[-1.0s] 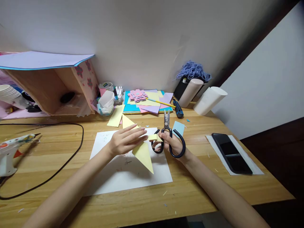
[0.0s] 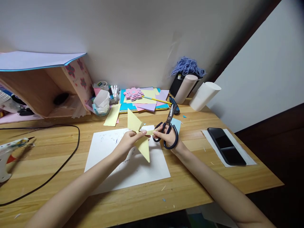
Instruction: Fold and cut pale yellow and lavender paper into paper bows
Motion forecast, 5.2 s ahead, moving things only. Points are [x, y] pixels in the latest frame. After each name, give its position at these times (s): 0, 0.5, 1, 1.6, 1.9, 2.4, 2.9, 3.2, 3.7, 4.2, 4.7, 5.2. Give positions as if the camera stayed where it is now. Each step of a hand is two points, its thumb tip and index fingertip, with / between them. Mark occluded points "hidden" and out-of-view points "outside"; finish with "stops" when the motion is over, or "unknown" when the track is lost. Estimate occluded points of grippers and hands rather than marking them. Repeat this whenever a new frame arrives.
pale yellow folded paper bow: [141, 134] [121, 123] [126, 126] [127, 127] [127, 127] [126, 127] [126, 128] [127, 128] [122, 121] [136, 155] [140, 132] [140, 134]
black-handled scissors: [169, 124] [158, 133] [152, 146] [151, 146] [151, 146] [150, 145] [150, 145] [150, 145] [151, 144] [165, 129] [172, 123] [170, 125]
left hand: [146, 132]/[149, 138] [132, 122]/[131, 125] [138, 128]/[137, 131] [138, 129]/[138, 131] [138, 128]/[137, 131] [138, 128]/[137, 130] [140, 129]/[137, 131] [139, 129]/[137, 130] [135, 121]/[134, 124] [141, 145]/[140, 146] [140, 130]/[139, 126] [141, 131]/[147, 134]
right hand: [153, 133]/[159, 132] [162, 136]/[154, 141] [155, 151]/[148, 153] [153, 152]/[149, 154] [152, 155]/[151, 154] [149, 156]/[150, 153] [156, 155]/[149, 155] [153, 156]/[150, 154] [157, 155]/[150, 154] [153, 134]/[159, 133] [156, 128]/[164, 127] [154, 130]/[161, 129]

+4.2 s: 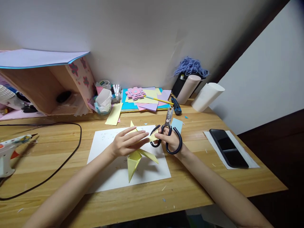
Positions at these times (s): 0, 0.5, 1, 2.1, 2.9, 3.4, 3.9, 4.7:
pale yellow folded paper bow: [137, 154] [142, 131] [142, 133] [131, 126] [135, 129] [135, 129] [135, 129] [126, 124]
black-handled scissors: [167, 129] [174, 123] [172, 125] [155, 144] stops
left hand: [143, 144]/[142, 145] [142, 129]/[141, 125] [143, 131]/[148, 134] [138, 127]/[136, 129] [142, 130]/[140, 133] [143, 130]/[141, 133] [143, 131]/[141, 132] [136, 123]/[134, 126]
right hand: [155, 134]/[160, 133] [158, 128]/[166, 127] [156, 129]/[162, 129] [163, 139]/[152, 157] [158, 145]/[152, 153] [163, 145]/[150, 153] [160, 148]/[153, 151] [156, 147]/[154, 154]

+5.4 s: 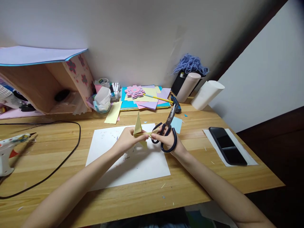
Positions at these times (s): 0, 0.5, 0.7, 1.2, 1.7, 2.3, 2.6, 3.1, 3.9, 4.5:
pale yellow folded paper bow: [139, 131] [137, 135] [133, 134] [124, 132] [117, 141] [128, 129] [135, 128] [131, 124] [132, 144] [136, 129]
black-handled scissors: [168, 125] [165, 128] [169, 125] [164, 116] [99, 89] [152, 125] [158, 126] [162, 123] [161, 124] [167, 122]
small pale yellow paper scrap: hidden [154, 133] [157, 132] [154, 124] [128, 116] [96, 106] stops
left hand: [149, 136]/[148, 137] [150, 136]/[148, 141] [147, 133]/[145, 137] [136, 124]/[135, 127] [127, 133]/[127, 137] [137, 118]/[138, 122] [145, 128]/[145, 129] [140, 125]/[139, 129] [140, 135]/[144, 135] [132, 113]/[141, 129]
right hand: [152, 135]/[158, 133] [152, 136]/[159, 132] [156, 132]/[164, 129] [150, 123]/[159, 121] [97, 93]/[100, 92] [140, 134]/[148, 132] [148, 132]/[154, 132] [154, 122]/[154, 129] [149, 129]/[155, 131] [152, 126]/[160, 127]

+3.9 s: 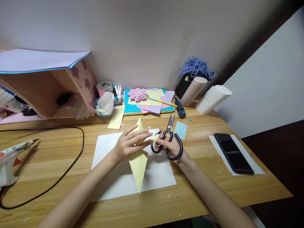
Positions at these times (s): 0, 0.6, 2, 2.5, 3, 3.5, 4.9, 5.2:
pale yellow folded paper bow: [139, 154] [142, 137] [123, 130] [123, 130] [123, 130] [134, 129] [127, 127] [123, 124]
black-handled scissors: [169, 134] [174, 131] [148, 142] [148, 142] [148, 142] [159, 133] [161, 134] [153, 147]
left hand: [146, 145]/[152, 145] [139, 122]/[147, 137] [133, 128]/[131, 131] [133, 127]/[130, 131] [133, 127]/[131, 131] [131, 131]/[132, 127] [138, 127]/[136, 129] [134, 124]/[132, 126]
right hand: [157, 139]/[161, 139] [159, 135]/[166, 135] [154, 145]/[148, 152] [150, 149]/[147, 151] [150, 150]/[149, 150] [158, 128]/[155, 140] [164, 134]/[155, 141] [159, 147]/[151, 157]

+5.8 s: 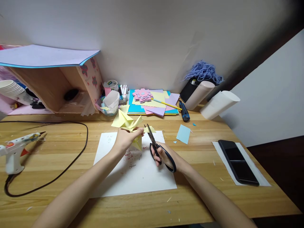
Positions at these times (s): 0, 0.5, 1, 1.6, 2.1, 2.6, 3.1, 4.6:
pale yellow folded paper bow: [132, 126] [132, 126] [131, 126] [132, 125] [144, 151] [150, 129] [147, 135] [112, 139]
black-handled scissors: [156, 146] [155, 145] [155, 146] [164, 137] [170, 134] [180, 131] [174, 133] [177, 135]
small pale yellow paper scrap: hidden hidden hidden [150, 134] hidden hidden hidden [112, 99]
left hand: [144, 129]/[141, 132] [143, 129]/[141, 131] [143, 129]/[140, 130] [142, 126]/[141, 128] [150, 143]/[155, 144] [138, 120]/[147, 127] [147, 135]/[148, 139] [114, 134]/[118, 137]
right hand: [159, 149]/[154, 155] [155, 151]/[155, 154] [151, 152]/[155, 155] [157, 136]/[156, 146] [160, 140]/[163, 139] [165, 131]/[171, 132] [158, 136]/[164, 137] [111, 99]/[113, 99]

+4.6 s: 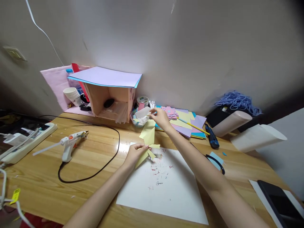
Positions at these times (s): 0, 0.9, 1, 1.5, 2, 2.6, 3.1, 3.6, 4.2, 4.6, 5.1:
pale yellow folded paper bow: [146, 151] [182, 168] [182, 171] [180, 180] [181, 179] [180, 179] [181, 179] [183, 178] [184, 177] [184, 177] [184, 179]
left hand: [150, 146]/[151, 150] [185, 163]/[185, 168] [186, 167]/[186, 174] [183, 176]/[181, 180] [183, 179]/[179, 178] [183, 180]/[180, 179] [184, 180]/[179, 179] [186, 179]/[181, 178] [187, 178]/[181, 176] [185, 177]/[180, 176] [184, 176]/[181, 178]
right hand: [149, 114]/[150, 114] [191, 163]/[181, 152] [190, 169]/[181, 158] [189, 180]/[189, 180] [188, 176]/[187, 179] [184, 178]/[186, 179] [184, 177]/[185, 178] [186, 176]/[187, 176] [190, 175]/[184, 168] [189, 177]/[185, 175] [187, 178]/[187, 180]

